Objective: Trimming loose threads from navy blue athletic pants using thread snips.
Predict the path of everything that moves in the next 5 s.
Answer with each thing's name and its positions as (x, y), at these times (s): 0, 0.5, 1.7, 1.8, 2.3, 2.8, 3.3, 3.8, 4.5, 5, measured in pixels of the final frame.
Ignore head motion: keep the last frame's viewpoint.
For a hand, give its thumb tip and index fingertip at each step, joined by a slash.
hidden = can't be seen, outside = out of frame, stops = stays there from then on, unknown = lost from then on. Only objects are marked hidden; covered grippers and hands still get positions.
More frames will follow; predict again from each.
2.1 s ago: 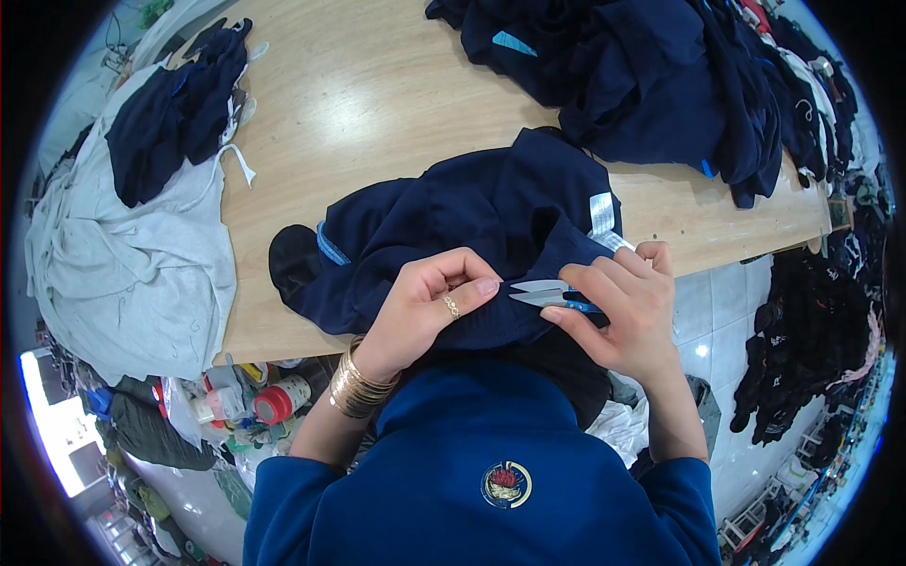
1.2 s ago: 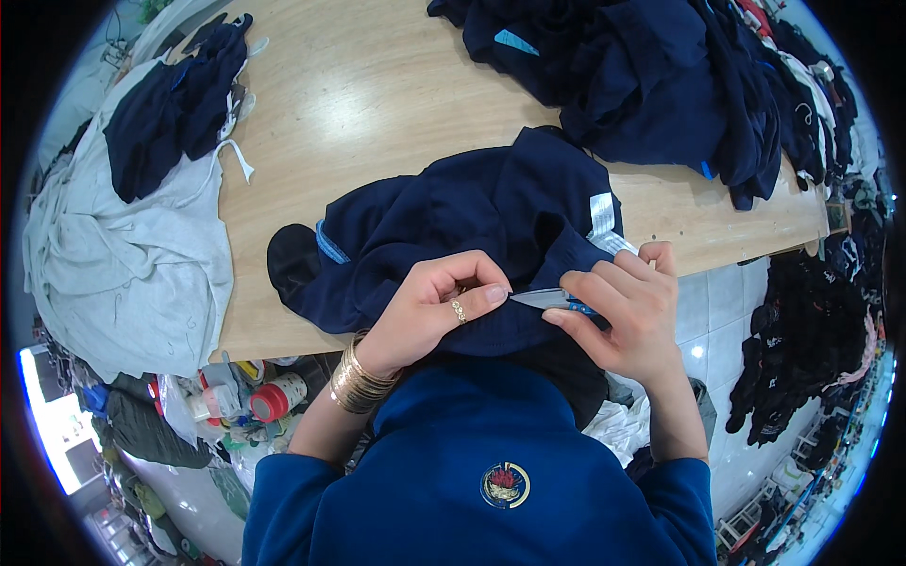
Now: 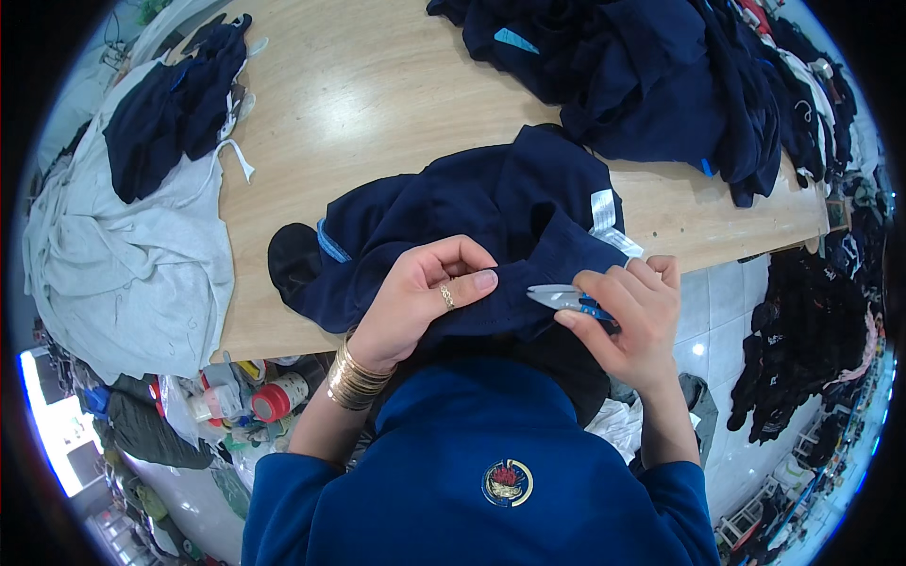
navy blue athletic pants: (460, 219) (460, 218) (458, 217) (459, 214) (463, 212) (472, 200) (465, 207) stops
blue-handled thread snips: (579, 301) (563, 311) (606, 289) (592, 294) (607, 296) (611, 285) (585, 278) (582, 282) (581, 288) (574, 293)
left hand: (491, 278)/(496, 275) (499, 307)/(505, 260) (492, 280)/(497, 252) (492, 278)/(495, 258) (492, 273)/(494, 257) (488, 256)/(491, 240) (486, 266)/(492, 250) (490, 264)/(495, 249) (492, 264)/(496, 249) (493, 267)/(499, 255)
right hand: (559, 311)/(588, 291) (544, 326)/(570, 298) (576, 302)/(606, 286) (569, 304)/(597, 288) (559, 314)/(585, 272) (558, 284)/(571, 270) (550, 295)/(590, 261) (556, 289)/(588, 268) (553, 305)/(588, 277) (546, 311)/(584, 288)

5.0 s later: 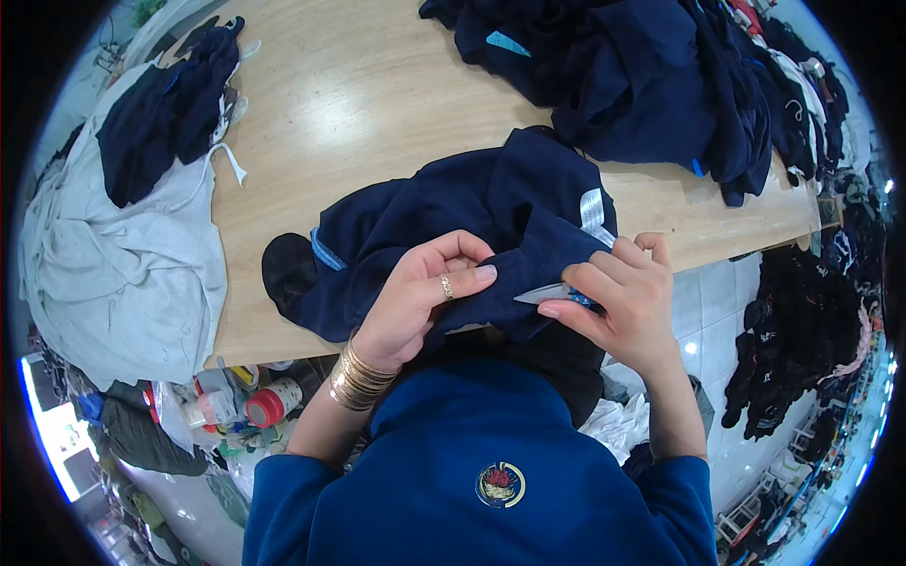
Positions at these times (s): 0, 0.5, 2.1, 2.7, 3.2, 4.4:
navy blue athletic pants: (460, 212) (461, 215) (439, 236) (430, 229) (434, 227) (438, 229)
blue-handled thread snips: (568, 294) (591, 279) (599, 295) (507, 352) (562, 298) (560, 295)
left hand: (487, 269)/(493, 257) (494, 286)/(498, 266) (410, 295)/(418, 284) (451, 274)/(468, 246) (477, 286)/(482, 276) (488, 289)/(489, 285)
right hand: (540, 313)/(577, 289) (545, 325)/(548, 267) (542, 281)/(570, 288) (479, 321)/(499, 311) (526, 327)/(550, 271) (527, 310)/(559, 286)

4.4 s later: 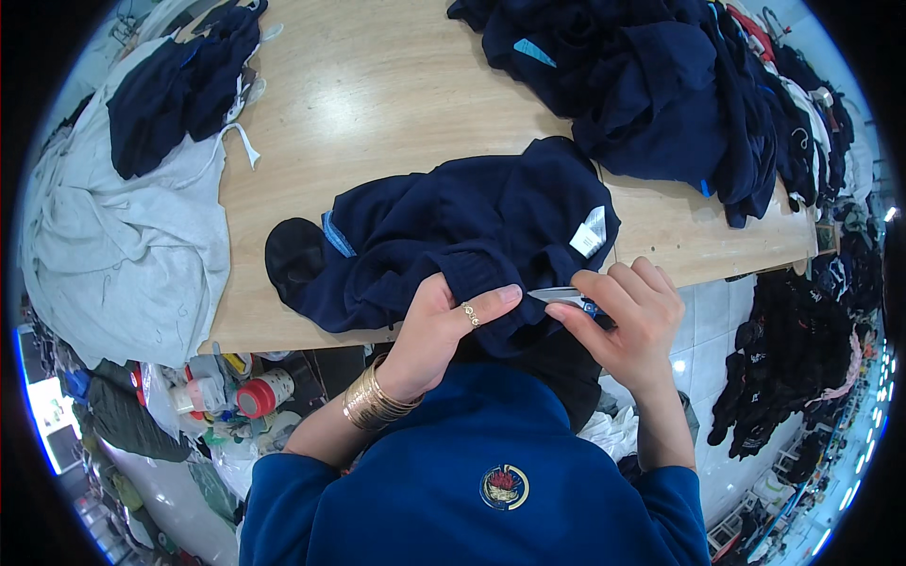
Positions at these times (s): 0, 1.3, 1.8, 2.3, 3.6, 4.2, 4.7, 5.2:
navy blue athletic pants: (464, 226) (438, 252) (455, 253) (456, 246) (481, 223) (477, 225) (460, 128) (434, 222)
blue-handled thread snips: (579, 300) (531, 299) (539, 307) (528, 319) (747, 148) (750, 144) (787, 16) (697, 130)
left hand: (511, 289)/(510, 286) (403, 301)/(397, 271) (386, 281)/(383, 267) (363, 246)/(369, 251) (234, 210)/(259, 210) (212, 217)/(241, 216) (157, 79)/(185, 27) (243, 213)/(259, 210)
right hand: (546, 312)/(578, 291) (527, 305)/(527, 270) (532, 311)/(532, 271) (535, 328)/(530, 284) (731, 166)/(728, 146) (738, 167)/(733, 143) (780, 56)/(764, 27) (679, 153)/(674, 146)

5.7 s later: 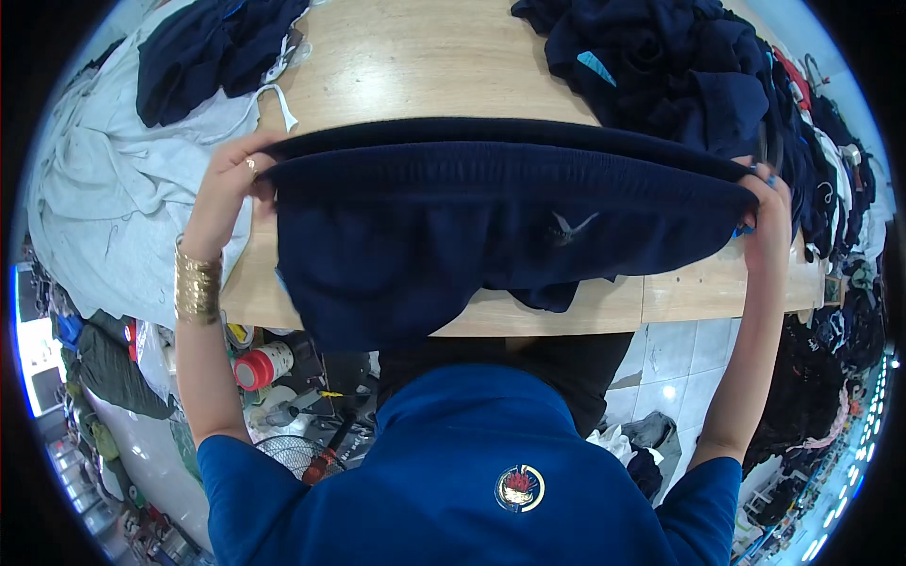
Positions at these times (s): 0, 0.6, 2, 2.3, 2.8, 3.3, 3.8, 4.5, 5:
navy blue athletic pants: (481, 212) (453, 223) (454, 217) (452, 217) (453, 216) (452, 217) (466, 222) (481, 232) (481, 232)
blue-handled thread snips: (766, 167) (601, 305) (524, 287) (516, 302) (518, 266) (524, 255) (666, 283) (678, 331) (670, 331)
left hand: (262, 160)/(284, 145) (392, 310)/(390, 280) (457, 264)/(465, 258) (461, 266)/(467, 258) (466, 271)/(470, 259) (463, 274)/(466, 263) (451, 267)/(471, 255) (427, 269)/(468, 259) (424, 269)/(466, 257)
right hand: (745, 179)/(736, 166) (582, 313)/(590, 271) (500, 290)/(499, 272) (499, 312)/(500, 278) (500, 278)/(519, 256) (504, 269)/(517, 248) (635, 273)/(635, 280) (661, 329)/(656, 327) (650, 326)/(653, 320)

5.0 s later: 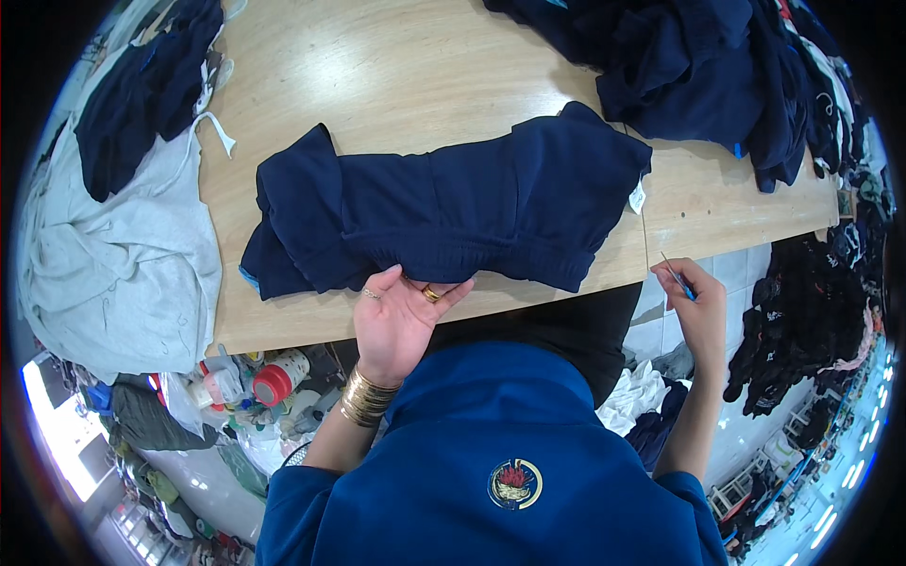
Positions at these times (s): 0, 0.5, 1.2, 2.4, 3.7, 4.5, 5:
navy blue athletic pants: (442, 209) (444, 214) (437, 206) (468, 184) (381, 68) (443, 129) (411, 54)
blue-handled thread snips: (681, 282) (539, 284) (638, 228) (691, 196) stops
left hand: (388, 265)/(431, 241) (439, 274)/(442, 248) (427, 276)/(434, 248) (390, 253)/(394, 217) (136, 128)/(162, 93) (176, 194)/(192, 153) outside
right hand: (659, 277)/(661, 269) (519, 293)/(541, 268) (620, 231)/(633, 219) (653, 229)/(660, 216) (803, 127)/(787, 123) (696, 84)/(652, 57) (532, 6)/outside

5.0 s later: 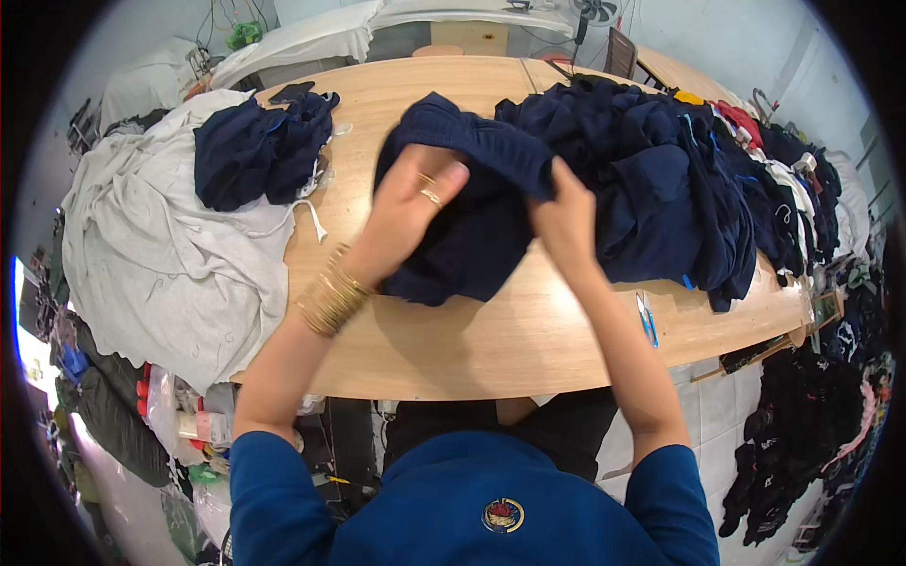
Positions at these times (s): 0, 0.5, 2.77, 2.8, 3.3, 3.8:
navy blue athletic pants: (467, 212) (463, 237) (233, 146) stops
navy blue athletic pants: (637, 205) (637, 205) (645, 211) (648, 206) (499, 174) (471, 251)
left hand: (456, 175)/(456, 152) (335, 207)/(284, 202) (288, 291)/(293, 284) (293, 289)/(299, 284) (435, 173)/(433, 125) (308, 179)/(335, 171)
right hand: (534, 193)/(539, 155) (677, 157)/(654, 150) (645, 179)/(656, 164) (650, 168)/(660, 155) (553, 25)/(530, 6) (639, 165)/(634, 168)

